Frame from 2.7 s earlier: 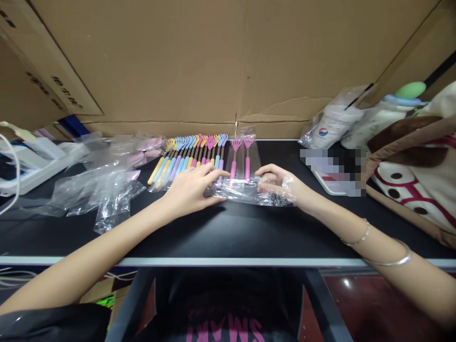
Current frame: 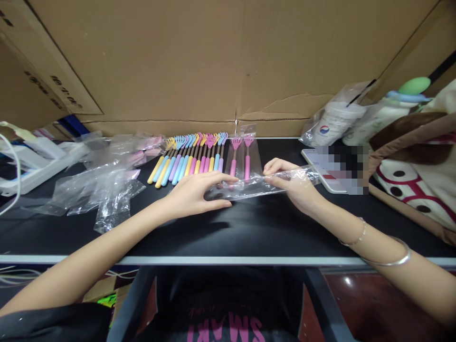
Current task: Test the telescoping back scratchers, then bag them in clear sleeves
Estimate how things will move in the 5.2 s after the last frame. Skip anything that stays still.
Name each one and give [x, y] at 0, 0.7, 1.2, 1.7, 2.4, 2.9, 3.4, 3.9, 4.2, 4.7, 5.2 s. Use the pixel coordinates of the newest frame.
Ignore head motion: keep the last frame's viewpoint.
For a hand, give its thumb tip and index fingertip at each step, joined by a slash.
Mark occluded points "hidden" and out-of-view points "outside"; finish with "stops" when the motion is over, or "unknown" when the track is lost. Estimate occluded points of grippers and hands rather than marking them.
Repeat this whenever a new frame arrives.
clear plastic sleeve: [259, 184] [257, 182] [257, 181] [254, 180] [252, 184] [250, 165] [248, 159] [251, 168] [250, 168] [245, 169] [246, 178]
purple back scratcher: [222, 158] [222, 158] [222, 158] [222, 158] [222, 158] [222, 158] [222, 158] [220, 160] [225, 160] [240, 151] [266, 149]
left hand: [231, 204]/[237, 183] [227, 198]/[233, 185] [224, 194]/[230, 183] [222, 191]/[228, 181] [222, 187]/[230, 181] [214, 174]/[222, 165] [213, 170]/[219, 161] [214, 176]/[222, 168] [214, 177]/[222, 168] [213, 175]/[221, 167] [216, 181]/[223, 174]
right hand: [262, 178]/[269, 179] [262, 176]/[266, 176] [263, 176]/[264, 173] [260, 180]/[260, 177] [259, 183]/[259, 179] [278, 150]/[279, 143] [221, 153]/[221, 152] [216, 165]/[220, 168] [218, 167]/[223, 169] [240, 151]/[237, 152] [268, 151]/[271, 148]

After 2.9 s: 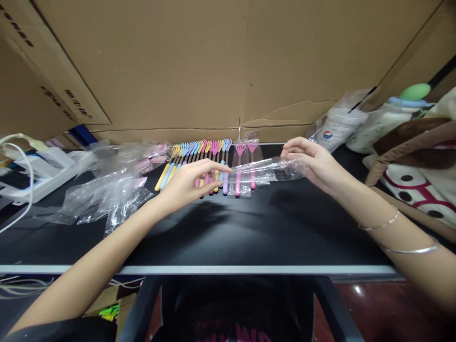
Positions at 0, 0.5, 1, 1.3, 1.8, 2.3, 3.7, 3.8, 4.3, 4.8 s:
clear plastic sleeve: [256, 173] [254, 167] [258, 175] [256, 175] [252, 176] [252, 185] [262, 205] stops
purple back scratcher: [226, 166] [226, 166] [226, 167] [231, 167] [246, 158] [271, 156] [218, 156] [218, 155] [254, 152] [247, 164]
left hand: [222, 182]/[229, 173] [221, 178]/[226, 169] [221, 184]/[228, 175] [222, 184]/[228, 176] [220, 183]/[227, 175] [222, 188]/[230, 181] [227, 205]/[238, 198] stops
right hand: [284, 157]/[284, 150] [226, 160]/[226, 159] [221, 172]/[224, 174] [223, 174]/[228, 176] [244, 158]/[242, 158] [273, 157]/[275, 155] [228, 163]/[223, 164] [228, 163]/[221, 164] [259, 163]/[251, 161] [252, 169]/[244, 167]

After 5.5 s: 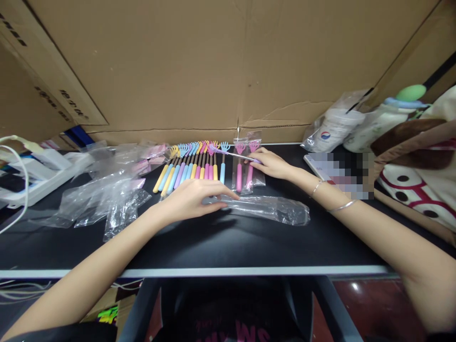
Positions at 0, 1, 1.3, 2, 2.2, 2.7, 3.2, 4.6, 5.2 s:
clear plastic sleeve: [258, 207] [258, 218] [272, 244] [271, 241] [271, 239] [254, 205] [243, 196] [243, 190] [235, 184]
purple back scratcher: [244, 158] [247, 165] [233, 192] [230, 191] [231, 191] [270, 164] [295, 158] [293, 188] [296, 186]
left hand: [226, 205]/[235, 200] [230, 214]/[240, 210] [237, 233]/[249, 230] [237, 231]/[247, 228] [238, 230]/[247, 227] [227, 212]/[239, 201] [222, 205]/[232, 190] [218, 196]/[226, 187] [217, 188]/[222, 179]
right hand: [250, 164]/[245, 165] [255, 167]/[246, 168] [244, 195]/[241, 194] [241, 194]/[237, 192] [236, 198]/[235, 190] [276, 175]/[274, 173] [303, 167]/[293, 169] [293, 195]/[297, 193] [299, 195]/[304, 194]

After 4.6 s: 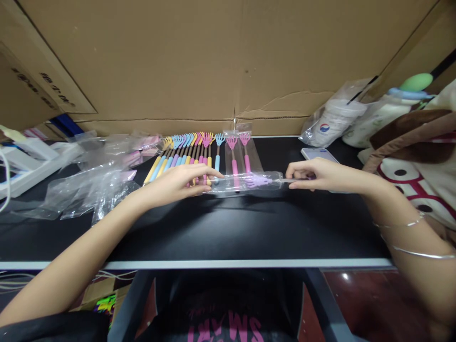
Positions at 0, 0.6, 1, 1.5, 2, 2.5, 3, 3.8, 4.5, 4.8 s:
clear plastic sleeve: [237, 182] [228, 176] [235, 180] [239, 189] [239, 194] [240, 192] [242, 192] [242, 189] [241, 189] [240, 182]
purple back scratcher: [288, 181] [292, 179] [285, 180] [270, 188] [264, 189] [263, 189] [264, 187] [257, 188] [248, 187] [253, 180]
left hand: [210, 188]/[219, 179] [209, 179]/[215, 171] [211, 187]/[218, 177] [218, 195]/[225, 181] [222, 202]/[231, 184] [224, 201]/[230, 183] [227, 205]/[231, 184] [216, 192]/[222, 180] [220, 197]/[230, 179] [209, 189]/[219, 169]
right hand: [288, 187]/[292, 186] [294, 188]/[299, 187] [283, 188]/[286, 185] [269, 193]/[273, 190] [261, 197]/[263, 194] [261, 194]/[263, 191] [265, 191]/[268, 191] [273, 195]/[276, 190] [264, 196]/[265, 191] [272, 190]/[274, 184]

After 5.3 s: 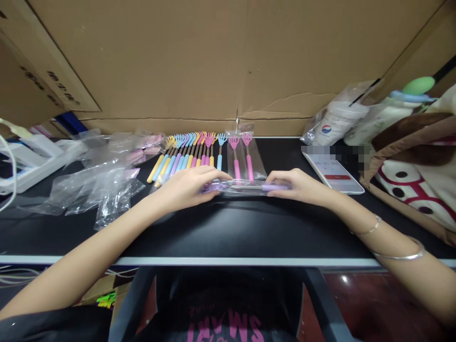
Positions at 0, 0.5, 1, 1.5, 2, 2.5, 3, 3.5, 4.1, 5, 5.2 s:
clear plastic sleeve: [242, 187] [243, 187] [246, 180] [248, 190] [246, 179] [246, 182] [246, 186] [247, 171] [247, 179] [254, 165] [249, 167]
purple back scratcher: [249, 186] [249, 186] [249, 180] [249, 190] [248, 181] [247, 182] [246, 186] [248, 175] [250, 182] [253, 168] [249, 170]
left hand: [218, 190]/[228, 181] [208, 190]/[217, 179] [209, 184]/[214, 175] [215, 193]/[226, 183] [210, 179]/[212, 177] [211, 182]/[211, 181] [214, 184]/[215, 183] [211, 176]/[209, 175] [216, 185]/[216, 182] [219, 187]/[214, 187] [221, 187]/[215, 188]
right hand: [267, 196]/[269, 190] [271, 195]/[270, 185] [279, 186]/[272, 173] [268, 192]/[265, 183] [281, 183]/[280, 175] [280, 182]/[279, 176] [275, 183]/[274, 179] [293, 155]/[283, 158] [289, 159]/[279, 164] [326, 127]/[289, 142] [305, 141]/[284, 144]

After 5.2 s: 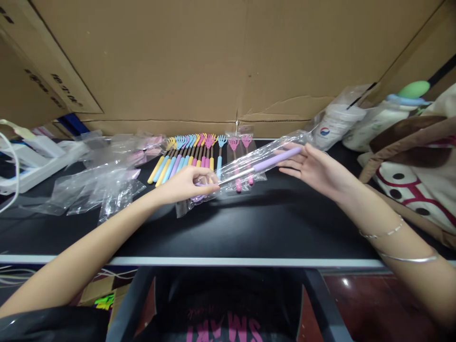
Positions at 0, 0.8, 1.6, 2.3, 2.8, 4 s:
clear plastic sleeve: [248, 168] [273, 171] [251, 187] [250, 187] [247, 184] [248, 182]
purple back scratcher: [248, 171] [270, 170] [248, 185] [246, 184] stops
left hand: [220, 188]/[215, 188] [226, 148]/[225, 144] [241, 166]/[248, 158] [243, 210]/[243, 214] [248, 214]/[241, 211] [242, 202]/[242, 201]
right hand: [303, 142]/[283, 146] [312, 199]/[298, 177] [258, 209]/[256, 211] [260, 214]/[258, 219] [254, 226]/[256, 217] [252, 206]/[258, 205]

